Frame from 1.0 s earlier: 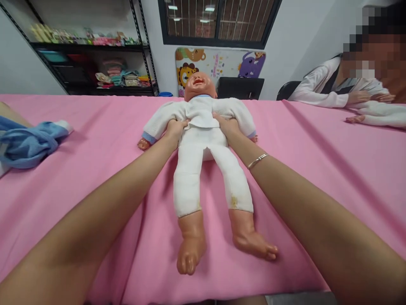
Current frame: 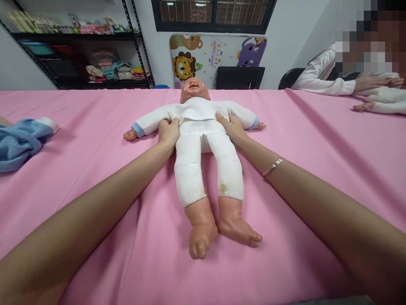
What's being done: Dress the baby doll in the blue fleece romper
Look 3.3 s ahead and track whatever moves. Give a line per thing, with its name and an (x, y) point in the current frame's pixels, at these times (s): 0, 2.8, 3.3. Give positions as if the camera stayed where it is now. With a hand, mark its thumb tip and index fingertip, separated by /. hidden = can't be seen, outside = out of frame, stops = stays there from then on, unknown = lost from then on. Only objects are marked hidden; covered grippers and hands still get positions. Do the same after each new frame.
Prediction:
left hand: (176, 119)/(177, 124) (171, 132)/(173, 128) (166, 129)/(168, 126)

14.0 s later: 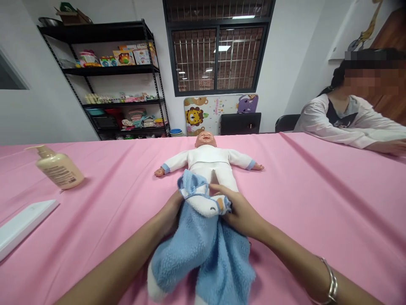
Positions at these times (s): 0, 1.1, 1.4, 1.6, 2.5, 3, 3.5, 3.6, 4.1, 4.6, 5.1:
baby doll in white top: (209, 166) (209, 166) (218, 168) (218, 169) (212, 177) (212, 177) (211, 175) (214, 176) (214, 174) (214, 172) (214, 170)
blue fleece romper: (203, 239) (203, 212) (205, 202) (208, 207) (207, 204) (205, 203) (211, 197) (214, 198) (216, 213) (219, 220) (213, 211)
left hand: (194, 186)/(202, 191) (198, 171)/(197, 172) (202, 176)/(202, 175) (200, 172)/(201, 171) (214, 191)/(208, 184) (206, 175)/(205, 170) (201, 175)/(198, 174) (207, 175)/(197, 168) (210, 200)/(219, 201) (225, 210)/(236, 216) (207, 179)/(212, 176)
right hand: (225, 213)/(205, 189) (206, 198)/(206, 195) (214, 182)/(210, 175) (211, 180)/(207, 176) (214, 175)/(212, 170) (207, 181)/(205, 182) (225, 173)/(224, 171) (226, 182)/(222, 177) unknown

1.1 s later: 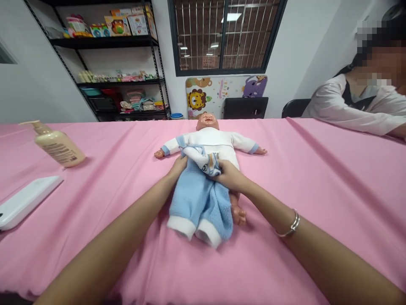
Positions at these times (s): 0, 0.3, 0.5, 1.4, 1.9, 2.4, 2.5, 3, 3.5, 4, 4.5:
baby doll in white top: (216, 151) (219, 150) (219, 150) (213, 158) (212, 158) (211, 157) (214, 156) (214, 154) (214, 151) (215, 149) (212, 154)
blue fleece romper: (202, 193) (204, 183) (207, 188) (206, 185) (204, 184) (210, 179) (213, 179) (214, 193) (218, 198) (212, 191) (220, 183)
left hand: (198, 154)/(197, 155) (202, 158)/(202, 158) (200, 154)/(201, 154) (213, 173)/(208, 166) (206, 158)/(206, 153) (201, 158)/(198, 157) (207, 156)/(197, 150) (210, 181)/(218, 182) (224, 189)/(234, 195) (207, 161)/(212, 158) (223, 176)/(217, 164)
right hand: (205, 179)/(205, 177) (214, 164)/(210, 158) (211, 163)/(207, 159) (214, 158)/(213, 154) (207, 163)/(205, 164) (225, 155)/(225, 155) (226, 164)/(223, 159) unknown

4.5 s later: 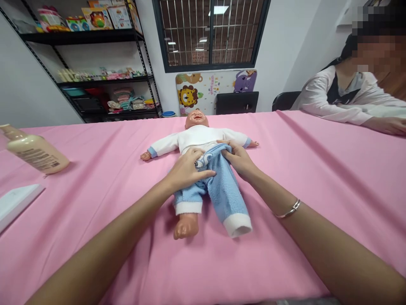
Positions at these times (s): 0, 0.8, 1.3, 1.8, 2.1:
baby doll in white top: (202, 149) (203, 150) (204, 153) (201, 159) (203, 152)
blue fleece romper: (213, 178) (215, 177) (205, 168) (205, 182) (206, 173)
left hand: (215, 171)/(209, 159) (212, 176)/(219, 148) (184, 151)/(181, 149) (184, 159)/(184, 159) (181, 152)/(176, 140)

